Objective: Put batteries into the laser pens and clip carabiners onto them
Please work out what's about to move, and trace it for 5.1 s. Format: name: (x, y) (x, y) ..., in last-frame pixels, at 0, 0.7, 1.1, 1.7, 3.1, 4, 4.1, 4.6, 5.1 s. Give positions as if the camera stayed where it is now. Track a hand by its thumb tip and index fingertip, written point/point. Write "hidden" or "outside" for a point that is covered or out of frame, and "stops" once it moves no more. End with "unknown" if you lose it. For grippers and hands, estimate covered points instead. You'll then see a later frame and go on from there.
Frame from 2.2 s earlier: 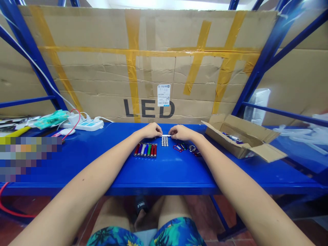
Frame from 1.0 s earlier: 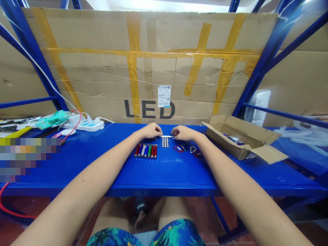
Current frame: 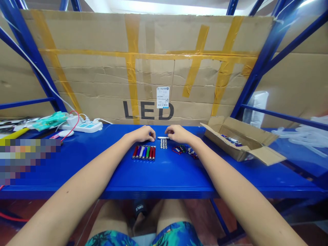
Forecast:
red laser pen: (154, 153) (154, 153) (154, 153) hidden (158, 149) (180, 128) (181, 128) (178, 136) (181, 134)
left hand: (154, 141)/(154, 141) (143, 134)/(144, 134) (143, 134)/(144, 135) (167, 162)/(168, 162) (157, 127)/(156, 129) (172, 153)/(172, 155) (171, 147)/(172, 149) (172, 142)/(173, 143) (172, 154)/(172, 156)
right hand: (170, 135)/(165, 135) (156, 138)/(153, 139) (152, 139)/(150, 141) (175, 161)/(174, 162) (161, 153)/(159, 149) (175, 131)/(178, 133) (177, 132)/(180, 133) (173, 141)/(180, 144) (177, 137)/(186, 140)

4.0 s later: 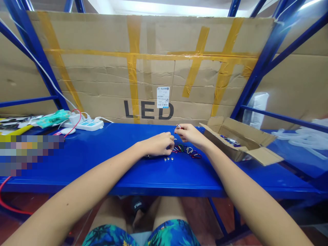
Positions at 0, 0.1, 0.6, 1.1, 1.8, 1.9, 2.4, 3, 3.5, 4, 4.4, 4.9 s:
red laser pen: (179, 128) (180, 127) (176, 136) (180, 133) (175, 134) (176, 133) (174, 135) stops
left hand: (171, 152)/(170, 154) (170, 146)/(170, 148) (170, 141)/(171, 142) (170, 153)/(170, 155) (172, 154)/(172, 155) (172, 141)/(172, 142) (173, 133)/(174, 134) (168, 159)/(168, 158) (173, 137)/(175, 135) (173, 137)/(175, 136) (168, 156)/(168, 158) (171, 145)/(171, 147)
right hand: (174, 130)/(177, 132) (176, 132)/(179, 132) (172, 140)/(178, 143) (176, 137)/(185, 139) (174, 134)/(173, 137) (174, 134)/(175, 138) (173, 134)/(174, 139) (176, 137)/(173, 137) (175, 138)/(173, 137) (176, 138)/(175, 139) stops

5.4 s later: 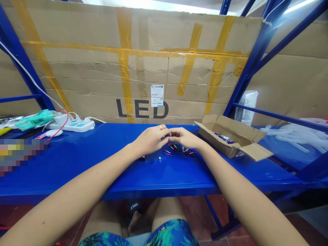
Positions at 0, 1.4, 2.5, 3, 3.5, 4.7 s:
left hand: (168, 136)/(170, 137) (165, 134)/(166, 134) (148, 141)/(149, 143) (166, 132)/(167, 134) (165, 132)/(166, 133) (167, 135)/(166, 136)
right hand: (168, 140)/(167, 140) (167, 139)/(168, 137) (169, 135)/(168, 136) (167, 137)/(166, 139) (167, 136)/(171, 133) (167, 135)/(169, 138)

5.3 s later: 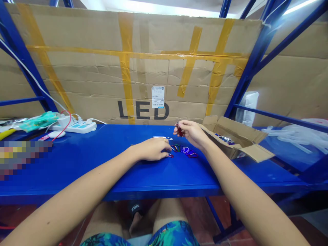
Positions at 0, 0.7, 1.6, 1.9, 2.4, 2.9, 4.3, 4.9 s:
red laser pen: (179, 130) (175, 131) (174, 131) (172, 135) (173, 130) (171, 130) (168, 135) (173, 129)
red carabiner: (170, 156) (167, 135) (162, 129) (166, 133) (166, 127) (167, 130) (165, 133) (166, 127)
laser pen end cap: (177, 124) (172, 127) (171, 127) (168, 133) (170, 129) (169, 129) (167, 134) (170, 127)
left hand: (168, 153)/(171, 153) (167, 135)/(168, 133) (165, 128)/(166, 128) (166, 132)/(165, 133) (168, 129)/(167, 130) (169, 135)/(170, 131) (164, 127)/(163, 136) (164, 128)/(164, 135)
right hand: (176, 123)/(177, 126) (173, 129)/(174, 129) (169, 131)/(170, 132) (166, 137)/(169, 140) (166, 129)/(174, 136) (169, 130)/(174, 135) (166, 137)/(169, 139) (170, 130)/(170, 124)

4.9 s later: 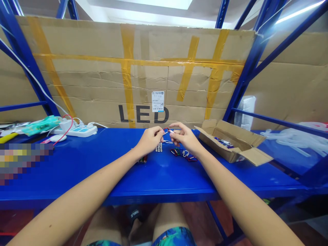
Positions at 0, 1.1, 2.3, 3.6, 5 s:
red laser pen: (173, 133) (168, 141) stops
left hand: (164, 132)/(164, 139) (144, 114)/(161, 120) (148, 115)/(165, 125) stops
right hand: (170, 134)/(170, 128) (167, 140)/(163, 144) (168, 145)/(164, 147) stops

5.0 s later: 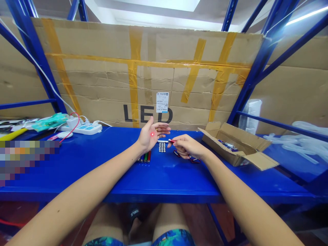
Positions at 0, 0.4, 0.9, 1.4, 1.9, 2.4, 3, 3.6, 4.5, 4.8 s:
red laser pen: (172, 141) (172, 141) (172, 136) (163, 132) (163, 136) (164, 139) stops
red carabiner: hidden hidden hidden (171, 133) (172, 138) (172, 140) hidden hidden hidden hidden
laser pen end cap: hidden hidden hidden (167, 132) (169, 137) (169, 139) (169, 140) hidden hidden hidden
left hand: (153, 115)/(169, 125) (152, 114)/(169, 125) (165, 123)/(170, 128) (160, 132)/(162, 130) (160, 134)/(161, 135) (158, 138)/(161, 137) (159, 138)/(162, 139) (163, 141)/(164, 140) stops
right hand: (173, 144)/(170, 146) (173, 145)/(170, 146) (170, 139)/(166, 140) (168, 134)/(168, 132) (173, 137)/(171, 137) (172, 138)/(171, 139) stops

